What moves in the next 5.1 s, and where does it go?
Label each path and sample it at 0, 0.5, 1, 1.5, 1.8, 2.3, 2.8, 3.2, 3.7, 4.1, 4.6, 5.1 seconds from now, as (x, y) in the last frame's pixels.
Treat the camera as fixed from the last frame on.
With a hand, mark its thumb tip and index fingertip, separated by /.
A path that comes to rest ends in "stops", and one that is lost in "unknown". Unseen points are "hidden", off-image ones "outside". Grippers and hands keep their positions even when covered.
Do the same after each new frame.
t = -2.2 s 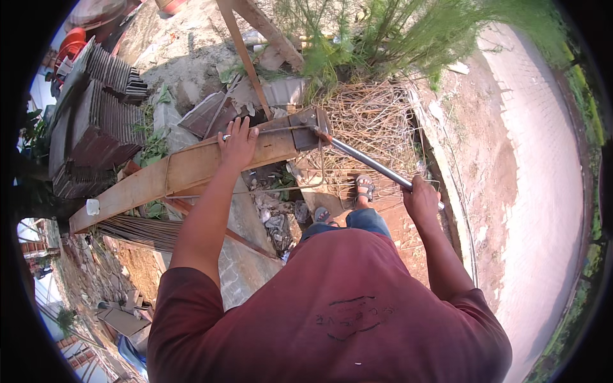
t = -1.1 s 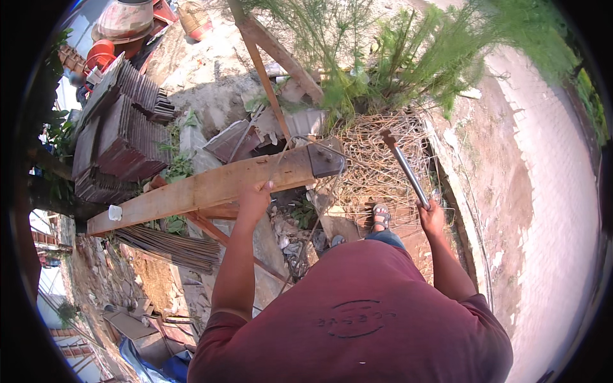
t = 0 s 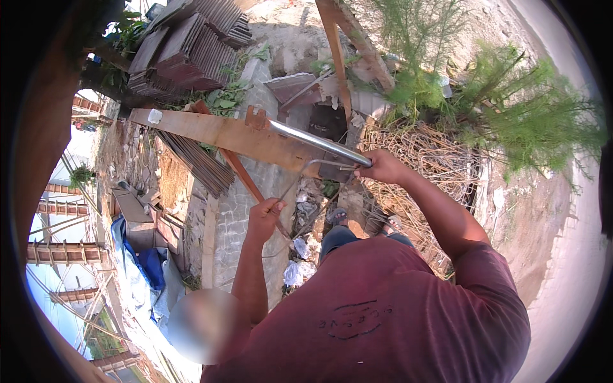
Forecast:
silver rebar bending lever: (314, 141) (300, 149) (322, 129) (322, 133) (318, 131) (319, 140) (393, 167) (418, 185) (396, 224) (416, 197) (423, 167) (411, 144)
left hand: (282, 204)/(283, 205) (282, 196)/(288, 203) (286, 190)/(289, 196) (286, 193)/(289, 200) (283, 194)/(287, 200) (284, 185)/(285, 190) stops
right hand: (358, 175)/(358, 168) (353, 168)/(355, 162) (361, 169)/(367, 165) (362, 171)/(367, 167) (360, 169)/(363, 165) (360, 175)/(365, 168) (424, 194)/(438, 193) (452, 200)/(464, 196) (420, 245)/(434, 240) (443, 209)/(457, 207) (443, 164)/(461, 156) (433, 118)/(432, 113)

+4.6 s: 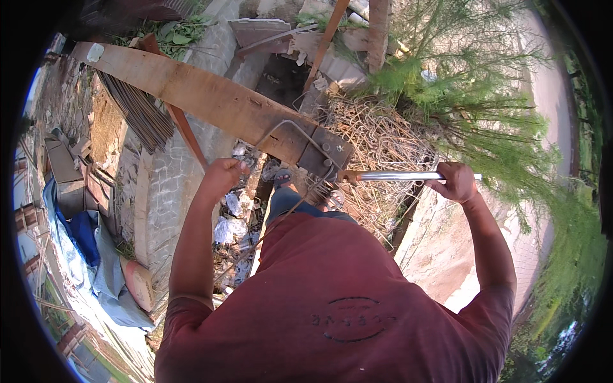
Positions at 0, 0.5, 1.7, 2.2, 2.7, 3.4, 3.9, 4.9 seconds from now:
silver rebar bending lever: (406, 175) (395, 143) (387, 168) (347, 219) (350, 221) (368, 277) (374, 294) (371, 259)
thin steel rebar rod: (332, 164) (332, 168) (323, 141) (326, 135) (328, 129) (300, 230) (428, 159) hidden
left hand: (244, 165)/(245, 173) (243, 166)/(244, 173) (245, 147)/(246, 157) (249, 140)/(250, 150) (253, 138)/(254, 147) (293, 240)/(283, 238) (372, 190)/(370, 190) (225, 274)/(213, 270)
right hand: (429, 181)/(446, 178) (428, 126)/(428, 121) (425, 191)/(427, 189) (353, 264)/(362, 270) (354, 261)/(361, 265) (374, 297)/(374, 300) (367, 307)/(364, 315) (376, 272)/(382, 272)

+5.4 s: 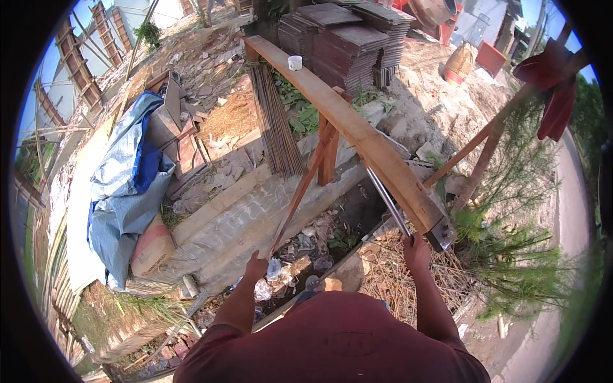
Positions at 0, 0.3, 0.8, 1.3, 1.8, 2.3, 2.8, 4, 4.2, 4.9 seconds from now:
silver rebar bending lever: (391, 205) (395, 164) (372, 134) (370, 137) (371, 133) (374, 130) (375, 130) (371, 136) (369, 136) (325, 178)
thin steel rebar rod: hidden hidden hidden hidden hidden hidden (272, 144) (273, 167) (265, 151) (276, 127)
left hand: (270, 260)/(261, 252) (237, 284)/(229, 282) (271, 311)/(264, 312) (306, 238)/(299, 238) (293, 213)/(292, 215) (282, 174)/(280, 177) (283, 180)/(281, 183) (282, 231)/(287, 237) (277, 239)/(282, 244) (309, 221)/(310, 225)
right hand: (408, 239)/(415, 243) (418, 192)/(419, 185) (382, 159)/(387, 149) (367, 157)/(378, 135) (373, 157)/(381, 134) (378, 160)/(383, 134) (377, 161)/(383, 135) (367, 152)/(379, 135) (370, 146)/(379, 138) (316, 164)/(318, 166)

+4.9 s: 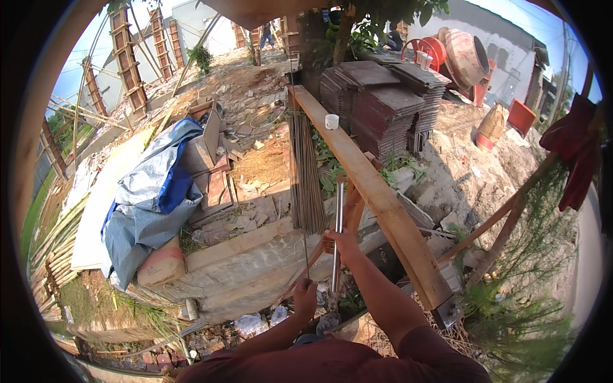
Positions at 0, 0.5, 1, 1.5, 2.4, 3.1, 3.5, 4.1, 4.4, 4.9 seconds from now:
silver rebar bending lever: (338, 244) (408, 306) (482, 351) (473, 356) outside (500, 352) (482, 350) (465, 348) (463, 347) (475, 338)
thin steel rebar rod: (298, 187) (389, 259) (439, 270) (426, 261) (426, 277) (423, 269) (427, 288) (427, 297) stops
left hand: (315, 283)/(316, 287) (380, 369)/(382, 351) (366, 302)/(366, 284) (418, 259)/(417, 241) (422, 258)/(414, 242) (422, 256)/(415, 240) (419, 255)/(412, 239) stops
right hand: (331, 230)/(334, 232) (395, 309)/(398, 311) (467, 362)/(470, 366) (463, 362)/(466, 368) outside (491, 369)/(493, 374) (487, 358)/(492, 357) (463, 362)/(462, 364) (459, 363)/(458, 364) (478, 343)/(485, 341)

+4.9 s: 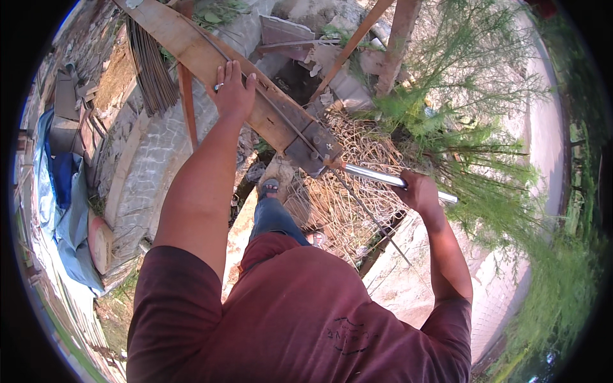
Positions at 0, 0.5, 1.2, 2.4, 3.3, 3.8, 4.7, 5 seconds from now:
silver rebar bending lever: (388, 179) (383, 145) (388, 142) (382, 135) (393, 153) (401, 152) (366, 195) (364, 204)
thin steel rebar rod: (294, 128) (293, 128) (300, 122) (317, 150) (339, 214) (315, 245) (257, 221) (264, 216)
right hand: (394, 187)/(406, 185) (398, 139)/(398, 137) (399, 138)/(397, 136) (406, 142)/(410, 138) (409, 169)/(418, 167) (416, 175)/(428, 169) (377, 225)/(385, 227) (381, 233)/(376, 247)

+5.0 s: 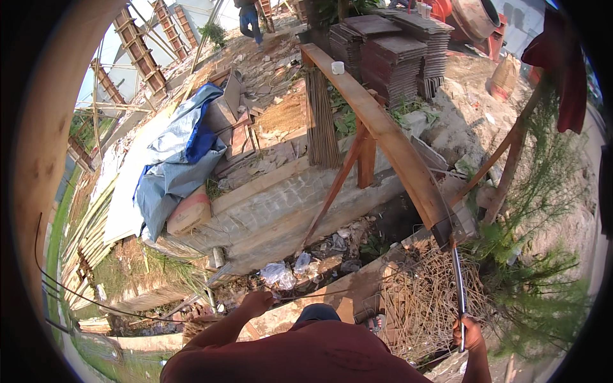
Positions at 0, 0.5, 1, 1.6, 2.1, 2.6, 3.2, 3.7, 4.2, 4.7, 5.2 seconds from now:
silver rebar bending lever: (461, 290) (436, 291) (442, 287) (457, 289) (456, 290) (458, 291) (442, 286) (437, 285) (489, 276) (505, 173) (475, 216)
thin steel rebar rod: (383, 277) (382, 243) (396, 251) (412, 247) (410, 245) (409, 245) (399, 250) (401, 242) (418, 243) (405, 132) (410, 182)
left hand: (277, 299)/(271, 300) (277, 236)/(271, 235) (348, 265)/(342, 261) (368, 262)/(362, 261) (366, 260)/(359, 259) (367, 257)/(359, 256) (374, 257)/(365, 258) (376, 246)/(369, 247) (375, 261)/(367, 261) (321, 233)/(318, 246) (331, 253)/(325, 265)
right hand: (466, 316)/(457, 328) (425, 318)/(416, 327) (433, 318)/(423, 326) (442, 324)/(443, 332) (445, 322)/(444, 331) (461, 310)/(454, 325) (437, 313)/(427, 326) (429, 312)/(418, 323) (457, 306)/(457, 314) (498, 224)/(499, 223) (473, 259)/(478, 263)

